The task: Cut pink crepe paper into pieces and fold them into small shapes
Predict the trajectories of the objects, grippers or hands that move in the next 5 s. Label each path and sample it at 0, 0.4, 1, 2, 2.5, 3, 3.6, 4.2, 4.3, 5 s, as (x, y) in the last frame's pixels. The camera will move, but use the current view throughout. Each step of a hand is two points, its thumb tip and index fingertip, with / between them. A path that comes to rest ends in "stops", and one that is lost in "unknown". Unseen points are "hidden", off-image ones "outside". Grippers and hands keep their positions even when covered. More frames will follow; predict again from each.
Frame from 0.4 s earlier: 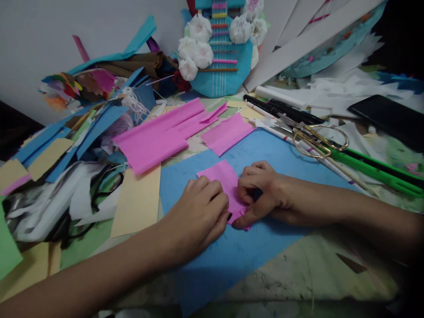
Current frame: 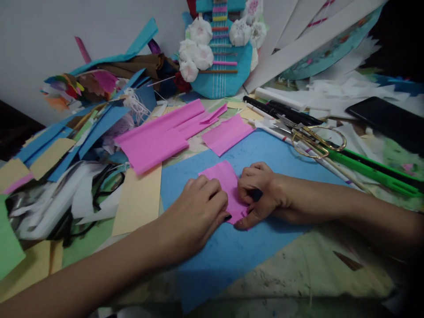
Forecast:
left hand: (226, 211)/(221, 214) (233, 227)/(236, 227) (240, 250)/(246, 231) (233, 255)/(247, 232) (238, 254)/(247, 233) (234, 252)/(247, 233) (229, 256)/(249, 229) (232, 254)/(244, 233) (233, 252)/(244, 235) (239, 252)/(251, 227)
right hand: (250, 215)/(239, 231) (253, 215)/(242, 233) (249, 207)/(243, 207) (248, 205)/(247, 205) (249, 202)/(245, 208) (250, 206)/(249, 211) (248, 207)/(246, 212) stops

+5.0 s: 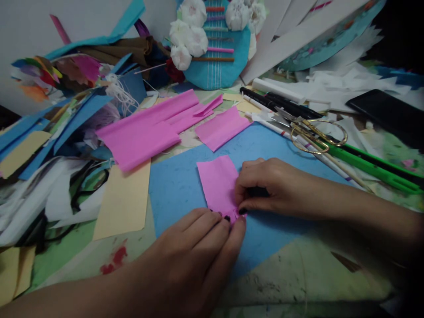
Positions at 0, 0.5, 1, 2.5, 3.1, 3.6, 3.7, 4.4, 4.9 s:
left hand: (232, 258)/(246, 229) (248, 289)/(247, 230) (249, 292)/(247, 233) (250, 307)/(248, 226) (242, 313)/(245, 227) (241, 312)/(247, 227) (244, 307)/(247, 226) (243, 262)/(246, 225) (222, 215)/(219, 214)
right hand: (241, 206)/(243, 209) (240, 204)/(245, 200) (240, 205)/(245, 199) (240, 204)/(242, 200) (240, 201)/(240, 198) (243, 190)/(252, 187) (244, 197)/(251, 189) (257, 206)/(244, 222) (258, 236)/(237, 231)

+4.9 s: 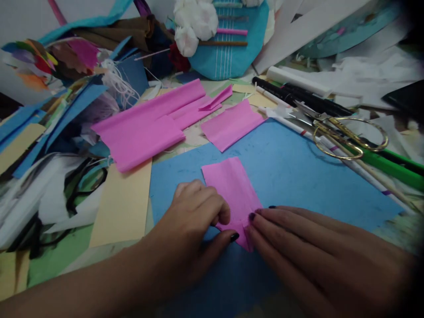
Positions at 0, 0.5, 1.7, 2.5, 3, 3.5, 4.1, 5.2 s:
left hand: (231, 229)/(228, 228) (233, 226)/(229, 230) (229, 219)/(227, 225) (221, 229)/(232, 230) (215, 234)/(235, 240) (233, 270)/(239, 269) (226, 297)/(249, 262) outside/(256, 258)
right hand: (276, 262)/(249, 249) (290, 268)/(258, 250) (284, 275)/(247, 244) (284, 277)/(249, 245) (285, 282)/(247, 249) (276, 229)/(255, 224) (262, 226)/(264, 231) (259, 225)/(266, 227)

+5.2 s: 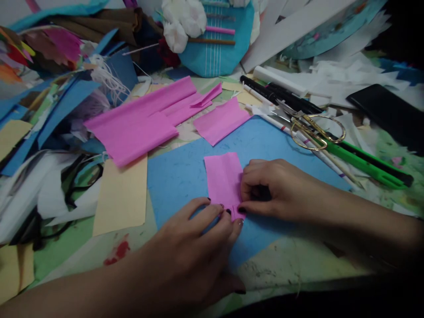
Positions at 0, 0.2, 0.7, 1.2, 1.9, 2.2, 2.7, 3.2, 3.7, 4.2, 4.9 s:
small pink crepe paper piece: (224, 185) (224, 185) (226, 183) (226, 182) (237, 182) (221, 172) (220, 189) (226, 190) (229, 187) (227, 185) (228, 184)
left hand: (247, 283)/(242, 229) (248, 284)/(244, 231) (250, 293)/(248, 221) (246, 299)/(246, 225) (224, 228)/(213, 206) (216, 204)/(209, 172) (209, 200)/(223, 201) (214, 209)/(224, 209) (223, 216)/(232, 222) (223, 208)/(230, 213) (225, 202)/(224, 209)
right hand: (246, 206)/(251, 207) (245, 205)/(250, 205) (243, 202)/(252, 200) (243, 203)/(255, 196) (260, 158)/(242, 158) (261, 183)/(241, 175) (248, 201)/(235, 199) (255, 207)/(245, 210) (252, 205)/(246, 213) (247, 199)/(242, 201) (244, 197)/(241, 201)

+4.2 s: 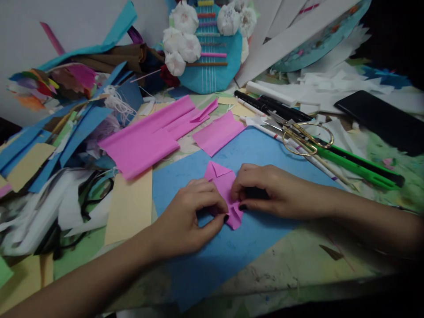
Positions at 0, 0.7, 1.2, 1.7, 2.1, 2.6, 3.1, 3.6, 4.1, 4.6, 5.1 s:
left hand: (221, 214)/(228, 219) (223, 209)/(222, 216) (222, 207)/(221, 212) (220, 208)/(222, 212) (222, 215)/(228, 218) (216, 252)/(236, 227) (219, 249)/(235, 231) (212, 249)/(236, 233) (210, 253)/(234, 232) (217, 248)/(236, 227) (222, 246)/(241, 223)
right hand: (244, 205)/(238, 207) (240, 203)/(238, 207) (239, 202)/(237, 207) (238, 203)/(232, 213) (240, 203)/(232, 213) (238, 204)/(230, 211) (240, 202)/(237, 204) stops

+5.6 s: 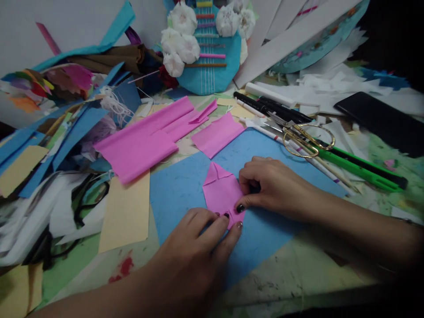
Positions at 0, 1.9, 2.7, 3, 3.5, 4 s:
small pink crepe paper piece: (222, 193) (222, 195) (221, 192) (218, 192) (210, 183) (221, 180)
left hand: (221, 251)/(243, 229) (219, 250)/(233, 236) (230, 259)/(235, 233) (217, 232)/(228, 223) (228, 216)/(229, 205) (208, 200)/(210, 192)
right hand: (237, 203)/(249, 195) (243, 223)/(238, 227) (243, 221)/(235, 225) (230, 236)/(232, 221) (239, 197)/(231, 203) (247, 172)/(240, 178)

